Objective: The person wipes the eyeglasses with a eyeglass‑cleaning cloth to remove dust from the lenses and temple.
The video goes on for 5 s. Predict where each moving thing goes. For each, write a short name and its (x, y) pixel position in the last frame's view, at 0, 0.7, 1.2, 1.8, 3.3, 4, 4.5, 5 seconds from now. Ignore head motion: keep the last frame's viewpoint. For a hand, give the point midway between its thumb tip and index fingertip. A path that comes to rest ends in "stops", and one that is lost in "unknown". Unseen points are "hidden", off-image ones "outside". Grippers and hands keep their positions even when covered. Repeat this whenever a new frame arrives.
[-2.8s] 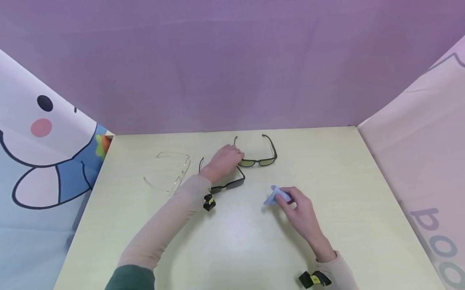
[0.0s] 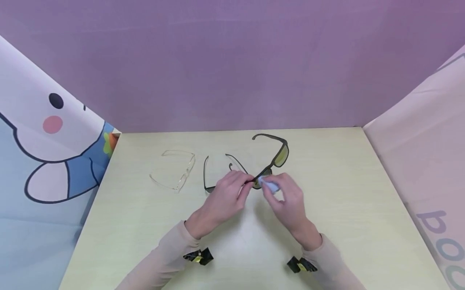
black sunglasses with yellow-green lenses: (272, 164) (271, 167) (270, 166) (271, 167) (269, 175) (270, 178) stops
light blue cleaning cloth: (268, 185) (262, 191) (262, 191) (263, 192) (295, 170) (296, 168) (290, 174) (284, 180)
left hand: (253, 183) (251, 184) (251, 184) (250, 185) (248, 189) (248, 192) stops
right hand: (263, 181) (257, 187) (258, 187) (259, 188) (292, 166) (290, 165) (285, 170) (282, 174)

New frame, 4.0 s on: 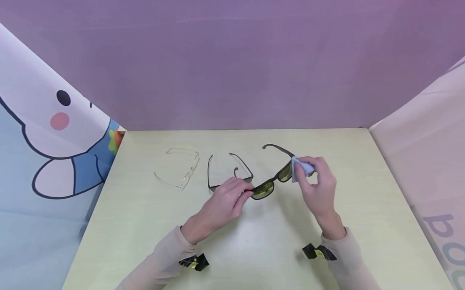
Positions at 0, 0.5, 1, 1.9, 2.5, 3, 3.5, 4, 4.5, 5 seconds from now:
light blue cleaning cloth: (302, 168) (295, 174) (289, 180) (298, 175) (295, 178) (302, 174) (303, 175) (301, 177) (296, 181) (288, 188)
right hand: (295, 165) (290, 170) (287, 174) (293, 171) (291, 173) (296, 171) (297, 171) (297, 173) (294, 175) (285, 182)

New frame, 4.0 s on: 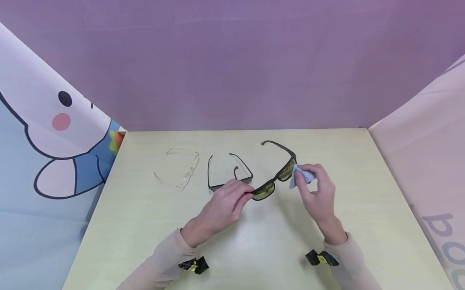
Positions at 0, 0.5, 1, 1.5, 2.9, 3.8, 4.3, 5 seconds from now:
light blue cleaning cloth: (301, 176) (296, 180) (287, 186) (288, 186) (260, 177) stops
right hand: (296, 172) (293, 174) (285, 181) (284, 180) (253, 177) stops

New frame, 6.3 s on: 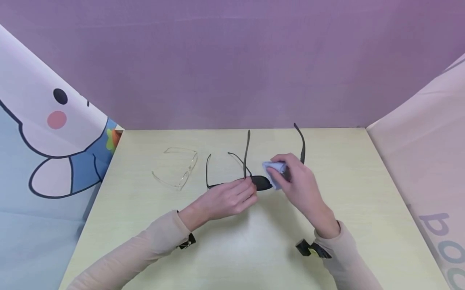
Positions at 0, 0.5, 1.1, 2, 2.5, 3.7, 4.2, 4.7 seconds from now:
right hand: (270, 166) (277, 172) stops

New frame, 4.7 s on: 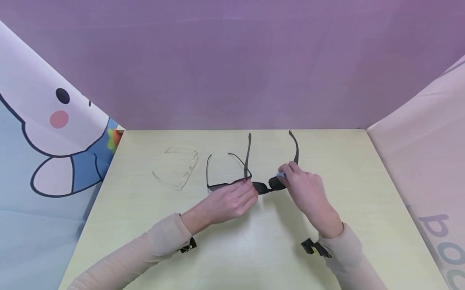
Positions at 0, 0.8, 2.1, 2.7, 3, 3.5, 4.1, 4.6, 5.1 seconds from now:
black sunglasses with yellow-green lenses: (270, 188) (269, 186) (278, 210) (278, 210) (278, 209) (278, 207) (278, 207) (261, 187) (228, 159)
light blue cleaning cloth: (281, 175) (301, 179) (261, 177) (265, 171) (260, 177) (265, 173) (265, 173) (271, 165) (277, 178)
left hand: (250, 191) (245, 192) (253, 209) (253, 209) (253, 209) (253, 208) (253, 208) (248, 200) (244, 180)
right hand: (279, 174) (300, 173) (257, 173) (261, 168) (257, 172) (260, 170) (259, 170) (271, 166) (276, 174)

